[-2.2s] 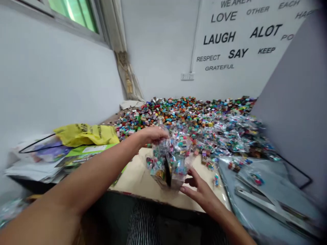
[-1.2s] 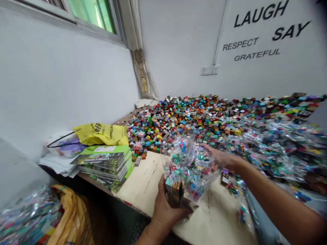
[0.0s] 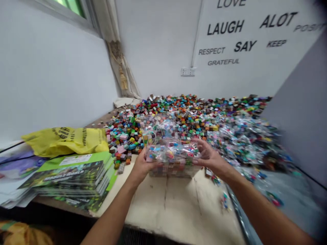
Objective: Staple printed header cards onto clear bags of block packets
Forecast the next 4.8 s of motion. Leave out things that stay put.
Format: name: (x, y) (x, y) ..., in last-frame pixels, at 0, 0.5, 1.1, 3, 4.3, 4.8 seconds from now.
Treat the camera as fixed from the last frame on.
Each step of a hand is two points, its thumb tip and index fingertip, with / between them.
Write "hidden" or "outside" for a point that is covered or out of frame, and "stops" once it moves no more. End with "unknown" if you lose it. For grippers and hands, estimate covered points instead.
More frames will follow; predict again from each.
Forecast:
clear bag of blocks (pinkish cubes): (173, 159) (194, 194) (190, 195) (190, 199) (196, 201) (200, 202)
left hand: (166, 164)/(157, 148) (174, 198)/(169, 158) (176, 193)/(171, 159) (176, 173)/(173, 176) (173, 175)/(170, 178) (181, 184)/(176, 183)
right hand: (195, 161)/(194, 140) (243, 187)/(245, 185) (193, 162)/(195, 168) (198, 209)/(185, 195) (227, 184)/(219, 175) (227, 182)/(228, 182)

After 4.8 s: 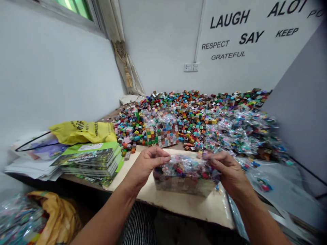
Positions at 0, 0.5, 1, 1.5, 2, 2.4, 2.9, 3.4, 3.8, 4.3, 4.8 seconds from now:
clear bag of blocks (pinkish cubes): (186, 174) (186, 176) (188, 177) (189, 178) (188, 179) (188, 178) (188, 179) (183, 178) (180, 181) (175, 182) (183, 179)
left hand: (171, 160)/(168, 159) (168, 161)/(167, 153) (155, 157)/(155, 153) (152, 157)/(151, 159) (150, 162)/(151, 164) (167, 172)/(160, 152) (170, 160)/(171, 163) (168, 161)/(174, 160) (166, 162)/(172, 156) (165, 162)/(172, 158) (162, 160)/(168, 160)
right hand: (211, 161)/(212, 162) (211, 162)/(207, 161) (219, 157)/(208, 156) (224, 155)/(210, 156) (223, 154)/(210, 156) (224, 153)/(209, 156) (212, 162)/(207, 164) (196, 162)/(186, 160) (190, 174)/(183, 172) (181, 181)/(177, 182) (223, 174)/(211, 153)

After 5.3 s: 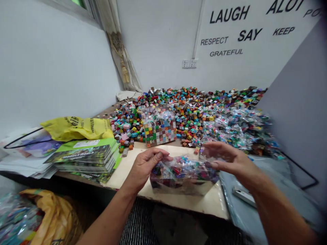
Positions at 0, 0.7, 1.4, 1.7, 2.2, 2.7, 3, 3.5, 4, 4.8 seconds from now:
metal plier stapler: (246, 198) (246, 198) (246, 198) (246, 198) (246, 198) (264, 198) (271, 203) (290, 210) hidden (242, 190)
left hand: (164, 154)/(168, 156) (162, 161)/(165, 149) (183, 162)/(183, 165) (182, 164)/(184, 163) (181, 158)/(179, 162) (182, 156)/(176, 160) (182, 156)/(176, 160) (181, 158)/(177, 162) stops
right hand: (210, 164)/(204, 149) (189, 155)/(193, 161) (191, 158)/(191, 158) (195, 158)/(195, 161) (204, 157)/(200, 154) (287, 225)/(277, 203) (297, 230)/(289, 209) (273, 198)/(272, 182) unknown

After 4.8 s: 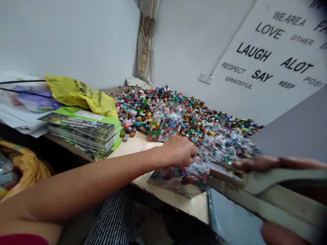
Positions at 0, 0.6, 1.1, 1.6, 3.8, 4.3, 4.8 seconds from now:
clear bag of blocks (pinkish cubes): (181, 178) (178, 179) (175, 177) (178, 179) (179, 164) stops
metal plier stapler: (271, 194) (226, 143) (221, 138) (219, 139) hidden hidden hidden
green printed header card: (82, 120) (82, 120) (82, 120) (82, 120) (86, 125) (84, 124) (83, 116)
left hand: (190, 158)/(188, 161) (188, 158)/(186, 160) (188, 163)/(186, 158) (198, 173)/(190, 159) (66, 130)/(74, 129) (70, 137)/(71, 138) (69, 131)/(75, 126)
right hand: (269, 231)/(259, 167) (213, 157)/(206, 136) (205, 145)/(204, 141) (202, 143)/(207, 140) unknown

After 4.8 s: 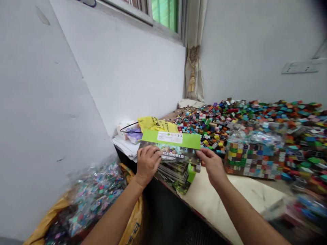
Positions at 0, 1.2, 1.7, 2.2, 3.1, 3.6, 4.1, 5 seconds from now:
left hand: (160, 159)/(163, 154) outside unknown

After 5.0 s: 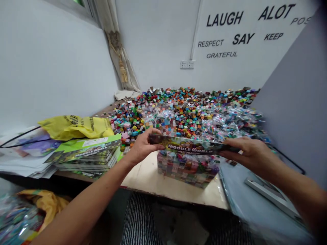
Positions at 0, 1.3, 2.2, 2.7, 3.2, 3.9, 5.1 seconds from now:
green printed header card: (190, 146) (198, 145) (199, 142) (198, 141) (195, 140) (202, 141) (198, 143)
left hand: (165, 147)/(161, 135) (185, 144)/(186, 145) (165, 140)/(171, 139) (176, 141)/(179, 143) (166, 137)/(170, 138) (187, 141)/(190, 142) (171, 144)/(173, 145)
right hand: (220, 150)/(220, 151) (209, 148)/(205, 149) (221, 149)/(220, 150) (220, 147)/(220, 148) (220, 147)/(217, 147) (225, 150)/(224, 151) (221, 146)/(221, 147)

